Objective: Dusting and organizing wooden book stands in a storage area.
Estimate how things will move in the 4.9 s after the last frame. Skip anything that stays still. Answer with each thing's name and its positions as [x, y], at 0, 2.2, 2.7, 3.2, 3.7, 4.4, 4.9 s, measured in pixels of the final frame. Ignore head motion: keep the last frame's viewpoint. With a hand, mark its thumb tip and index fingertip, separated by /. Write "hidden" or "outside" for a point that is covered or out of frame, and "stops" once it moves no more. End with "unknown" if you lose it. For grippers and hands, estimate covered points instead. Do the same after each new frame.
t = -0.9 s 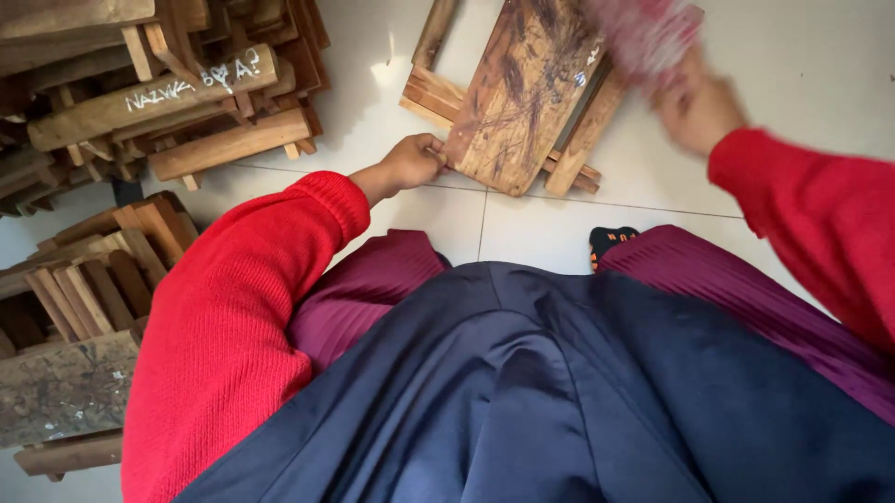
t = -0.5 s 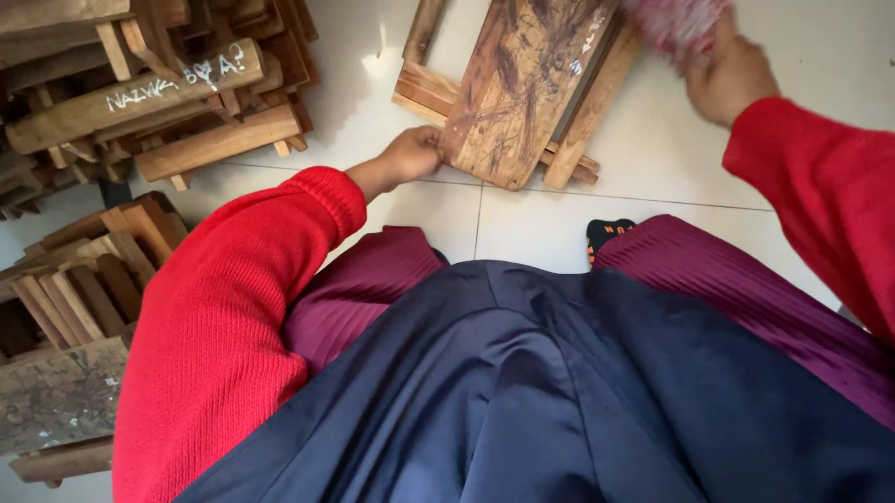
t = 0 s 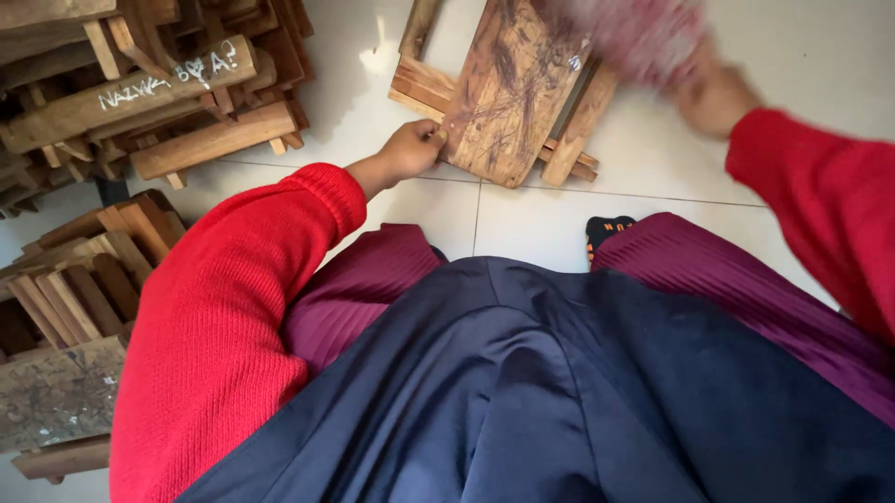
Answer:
scribbled wooden folding book stand: [517, 73] [531, 70] [534, 63] [533, 68] [547, 63] [576, 39] [521, 50]
pink and white fluffy duster with red handle: [643, 35] [745, 12] [759, 8] stops
left hand: [445, 135]/[445, 146] [446, 143]/[448, 145] [437, 127]/[441, 134] [426, 128]/[428, 132] [435, 119]/[407, 122] outside outside
right hand: [677, 83]/[686, 47] [721, 47]/outside [637, 0]/[652, 4] outside [691, 0]/outside [717, 5]/[724, 12] [590, 144]/[618, 56]

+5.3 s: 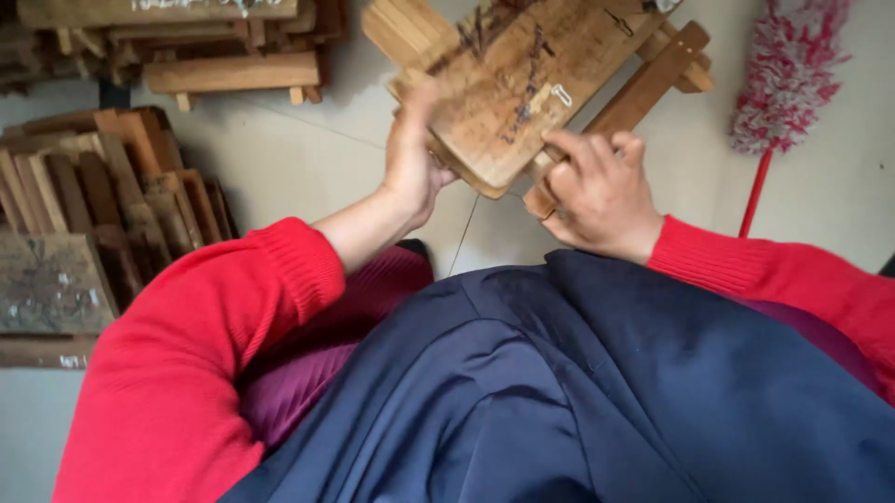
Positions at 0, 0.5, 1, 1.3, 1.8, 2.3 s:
pink and white fluffy duster with red handle: [785, 84] [801, 59] [801, 59] [706, 47] [481, 128] [541, 100]
left hand: [416, 84]/[447, 83] [441, 127]/[423, 123] [443, 123]/[420, 123] [427, 129]/[419, 124] [416, 142]/[431, 128] [418, 139]/[432, 125]
right hand: [533, 199]/[553, 175] [737, 128]/[820, 82] [769, 119]/[827, 69] [718, 94]/[734, 33] [598, 179]/[576, 143] [609, 164]/[591, 127]

